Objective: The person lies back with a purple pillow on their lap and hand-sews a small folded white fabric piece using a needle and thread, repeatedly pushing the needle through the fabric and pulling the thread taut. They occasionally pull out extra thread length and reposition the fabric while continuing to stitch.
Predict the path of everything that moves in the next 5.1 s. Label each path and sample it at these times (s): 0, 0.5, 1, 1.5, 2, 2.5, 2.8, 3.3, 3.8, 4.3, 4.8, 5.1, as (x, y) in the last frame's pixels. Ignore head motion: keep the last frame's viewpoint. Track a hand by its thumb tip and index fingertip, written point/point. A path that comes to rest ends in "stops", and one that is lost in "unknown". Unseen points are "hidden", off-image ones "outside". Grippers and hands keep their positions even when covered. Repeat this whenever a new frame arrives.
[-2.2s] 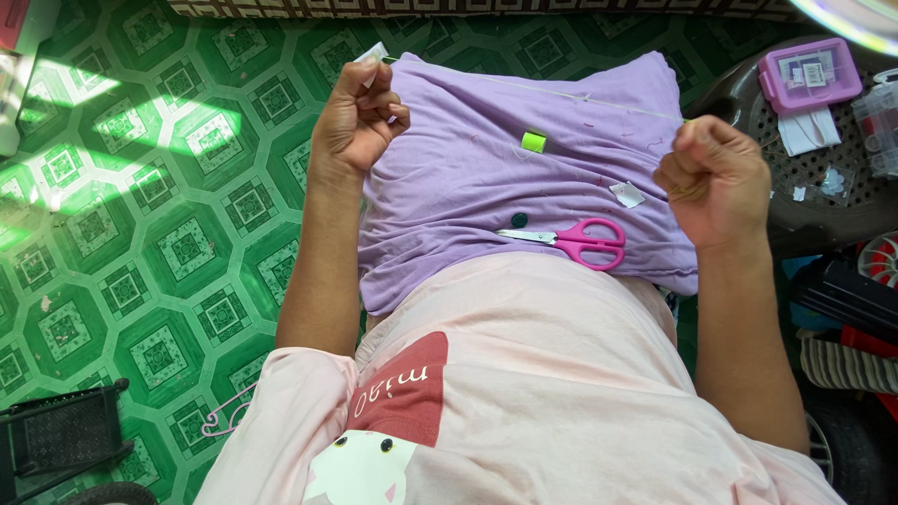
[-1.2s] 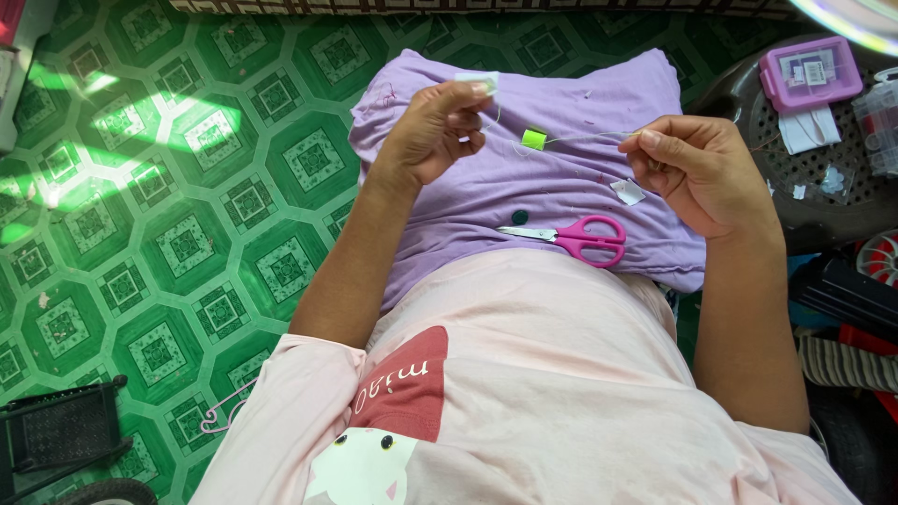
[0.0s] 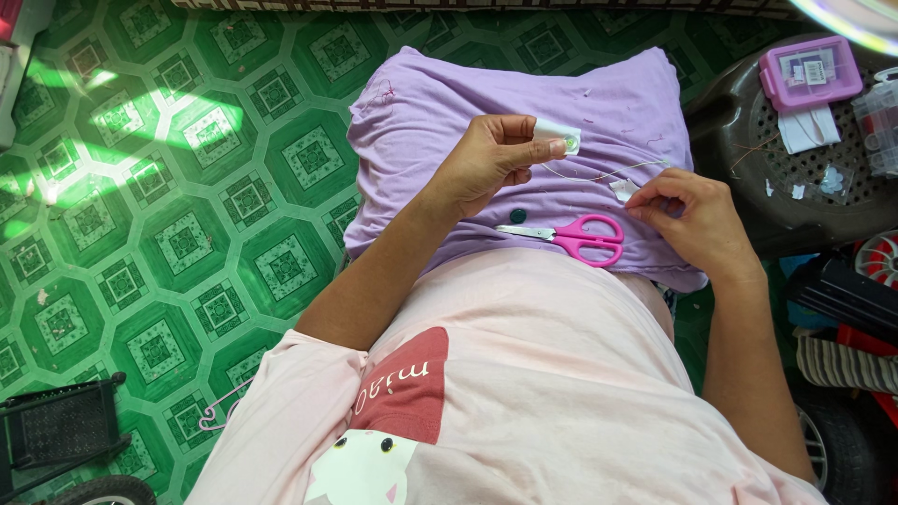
small folded white fabric piece: (560, 136) (572, 142) (582, 151) (583, 154) (587, 161) (588, 166) (584, 158) (581, 157) (572, 161) (555, 142) (532, 122) (550, 136)
needle with light green thread: (617, 177) (616, 173) (605, 175) (602, 177) (603, 183) (600, 182) (598, 182) (603, 151) (588, 181) (597, 173) (622, 173) (568, 163)
left hand: (560, 145)/(550, 151) (573, 154)/(571, 154) (580, 165)/(585, 160) (582, 168)/(586, 163) (585, 174)/(590, 169) (590, 181)/(593, 176) (582, 170)/(584, 169) (579, 169)/(577, 171) (584, 177)/(558, 177) (560, 152)/(544, 158) (537, 131)/(526, 135) (548, 144)/(554, 146)
right hand: (633, 217)/(631, 202) (632, 166)/(641, 159) (604, 172)/(613, 164) (601, 172)/(611, 165) (601, 177)/(605, 167) (597, 176)/(604, 169) (605, 181)/(607, 162) (606, 161)/(630, 139) (584, 172)/(598, 177) (689, 143)/(681, 151) (713, 142)/(709, 154) (594, 159)/(608, 136)

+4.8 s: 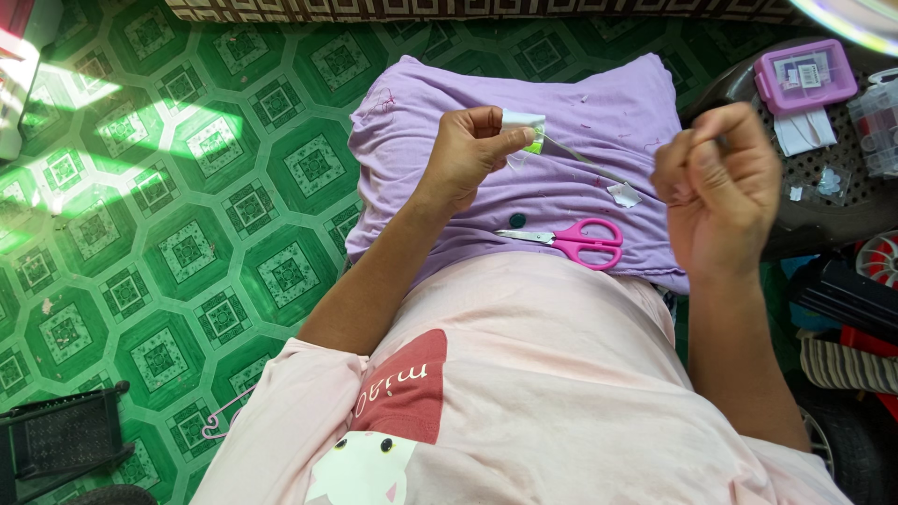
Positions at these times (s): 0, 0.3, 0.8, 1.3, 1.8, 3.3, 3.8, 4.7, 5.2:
small folded white fabric piece: (525, 128) (542, 140) (548, 146) (552, 142) (550, 141) (505, 111) (511, 110) (527, 127) (525, 123)
needle with light green thread: (610, 174) (560, 166) (584, 158) (612, 149) (562, 159) (588, 188) (534, 169) (594, 133) (600, 140)
left hand: (529, 136)/(519, 140) (540, 148)/(546, 150) (545, 149)/(550, 158) (544, 149)/(551, 158) (545, 147)/(554, 156) (507, 119)/(511, 121) (508, 118)/(511, 128) (525, 134)/(531, 144) (523, 130)/(528, 144)
right hand: (695, 143)/(692, 155) (583, 161)/(597, 139) (608, 158)/(605, 157) (655, 145)/(650, 160) (568, 160)/(580, 147) (713, 203)/(690, 188) (636, 217)/(631, 202) (635, 134)/(635, 143) (642, 145)/(641, 155)

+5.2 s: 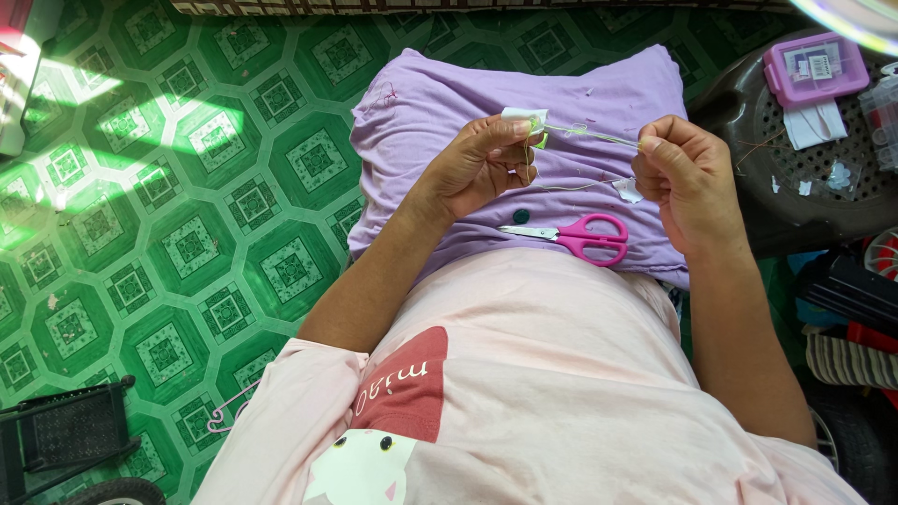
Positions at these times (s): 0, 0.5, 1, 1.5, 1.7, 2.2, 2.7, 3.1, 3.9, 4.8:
small folded white fabric piece: (526, 119) (513, 109) (525, 120) (532, 128) (536, 130) (521, 121) (506, 107) (481, 97) (415, 60) (529, 118)
needle with light green thread: (603, 136) (563, 166) (557, 150) (558, 140) (559, 139) (577, 155) (617, 143) (605, 157) (690, 128) (557, 157)
left hand: (524, 127)/(529, 141) (512, 120)/(516, 131) (521, 129)/(528, 145) (527, 135)/(533, 152) (528, 137)/(536, 154) (518, 127)/(522, 139) (506, 114)/(512, 126) (481, 100)/(489, 112) (416, 70)/(422, 78) (527, 131)/(534, 126)
right hand: (647, 141)/(645, 152) (647, 143)/(633, 122) (571, 141)/(585, 146) (566, 139)/(577, 138) (566, 138)/(575, 137) (596, 176)/(609, 168) (658, 151)/(667, 146) (668, 171)/(672, 163) (886, 139)/(877, 166) (561, 211)/(545, 203)

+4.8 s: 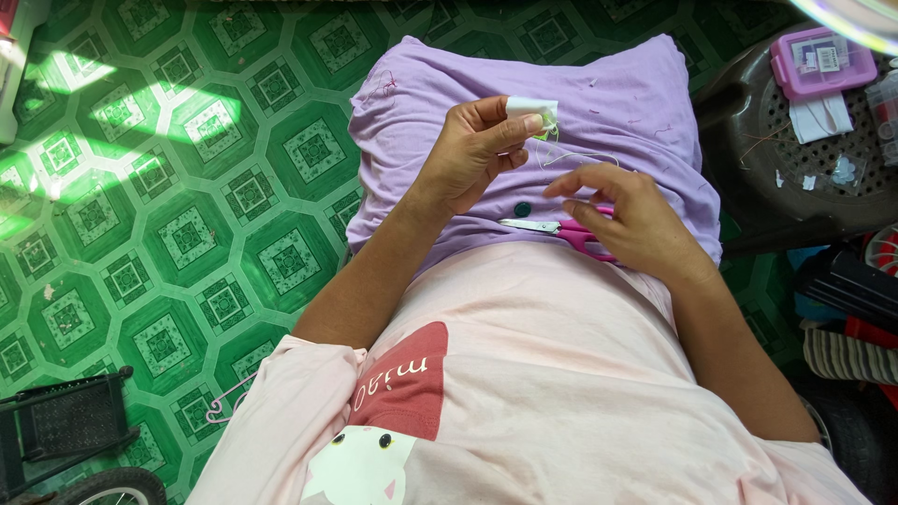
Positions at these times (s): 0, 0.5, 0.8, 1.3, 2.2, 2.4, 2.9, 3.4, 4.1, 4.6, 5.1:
small folded white fabric piece: (533, 111) (550, 128) (542, 126) (530, 117) (531, 117) (521, 107) (509, 103) (524, 114) (549, 131) (545, 126) (552, 130)
needle with light green thread: (561, 151) (565, 149) (578, 134) (599, 125) (567, 145) (580, 140) (576, 193) (523, 179) (562, 146) (576, 133) (566, 143)
left hand: (531, 124)/(538, 119) (549, 141)/(557, 136) (541, 138)/(551, 135) (530, 130)/(540, 126) (535, 128)/(536, 127) (527, 118)/(525, 120) (515, 113)/(513, 111) (521, 125)/(532, 121) (541, 140)/(554, 145) (540, 135)/(550, 149) (544, 137)/(559, 148)
right hand: (564, 207)/(548, 199) (568, 145)/(570, 137) (599, 133)/(594, 135) (645, 119)/(636, 128) (575, 145)/(566, 153) (609, 148)/(592, 143) (607, 218)/(596, 225) (554, 191)/(555, 168) (574, 152)/(576, 147) (596, 128)/(602, 129) (573, 140)/(575, 141)

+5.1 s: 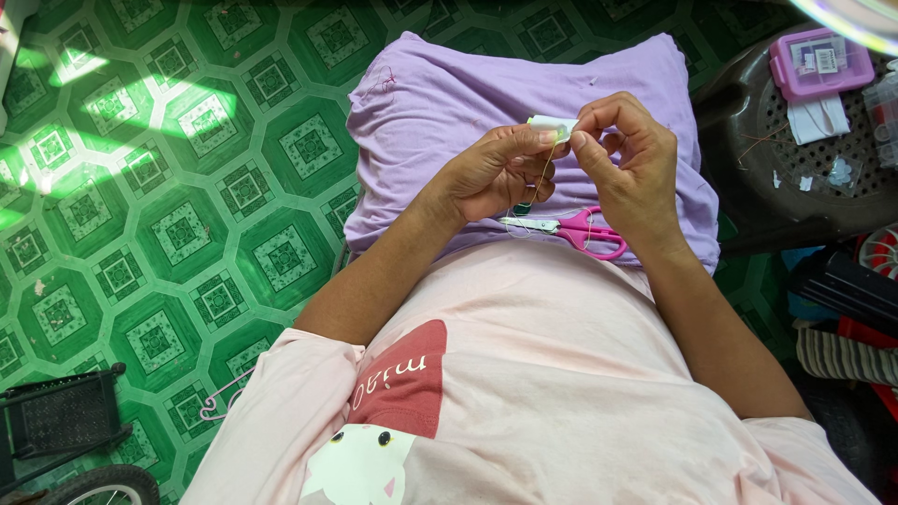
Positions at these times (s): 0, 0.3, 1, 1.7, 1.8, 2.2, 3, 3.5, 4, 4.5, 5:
small folded white fabric piece: (554, 126) (558, 129) (551, 123) (544, 115) (541, 114) (522, 102) (541, 114) (552, 132) (558, 134) (553, 127) (545, 112)
needle with light green thread: (568, 139) (576, 137) (589, 130) (551, 137) (557, 138) (564, 140) (542, 167) (550, 164) (569, 148) (544, 165) (558, 133)
left hand: (547, 133)/(561, 145) (549, 135)/(560, 144) (546, 130)/(555, 144) (544, 124)/(544, 124) (543, 122)/(541, 122) (527, 110)/(527, 107) (526, 120)/(545, 124) (546, 140)/(560, 140) (549, 142)/(563, 148) (545, 131)/(557, 139) (548, 123)/(547, 120)
right hand: (575, 136)/(578, 137) (584, 141)/(594, 141) (632, 128)/(628, 128) (545, 151)/(547, 154) (552, 155)/(550, 154) (586, 160)/(584, 174) (570, 142)/(572, 141) (564, 143)/(570, 135) (581, 142)/(583, 142) (582, 136)/(593, 128) (558, 141)/(552, 142)

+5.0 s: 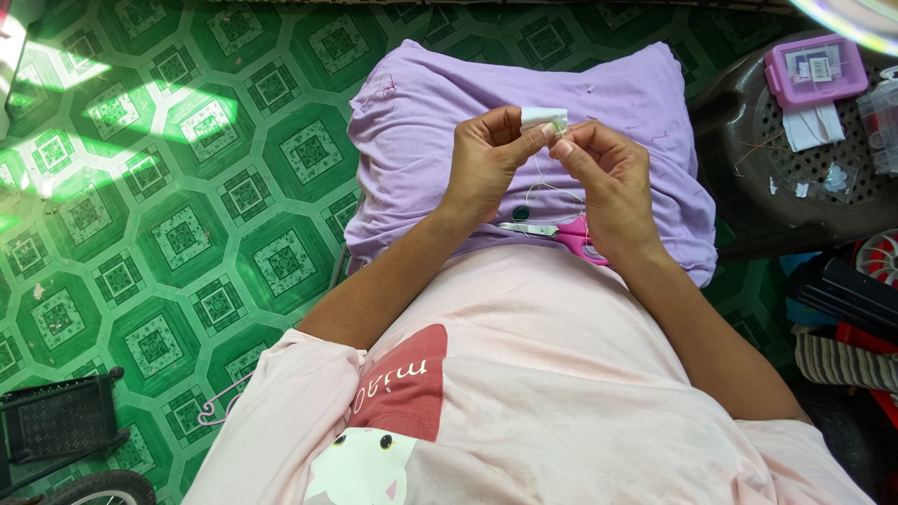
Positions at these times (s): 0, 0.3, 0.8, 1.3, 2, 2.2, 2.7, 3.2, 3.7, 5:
small folded white fabric piece: (544, 119) (534, 111) (430, 53) (390, 26) (453, 49) (462, 53) (466, 60) (493, 67) (370, 31) (514, 57)
needle with light green thread: (557, 139) (555, 150) (575, 143) (631, 117) (594, 151) (585, 153) (591, 160) (696, 157) (719, 133) (630, 161)
left hand: (547, 129)/(546, 127) (538, 122)/(537, 115) (438, 58)/(433, 54) (396, 37)/(391, 32) (459, 55)/(460, 52) (467, 59)/(466, 60) (473, 66)/(473, 67) (498, 72)/(498, 66) (378, 32)/(381, 30) (519, 67)/(516, 55)
right hand: (557, 147)/(552, 148) (563, 168)/(556, 172) (604, 160)/(592, 171) (670, 124)/(661, 131) (672, 153)/(680, 139) (603, 192)/(598, 181) (574, 228)/(568, 222) (812, 97)/(797, 123) outside/(885, 141) (719, 120)/(712, 114)

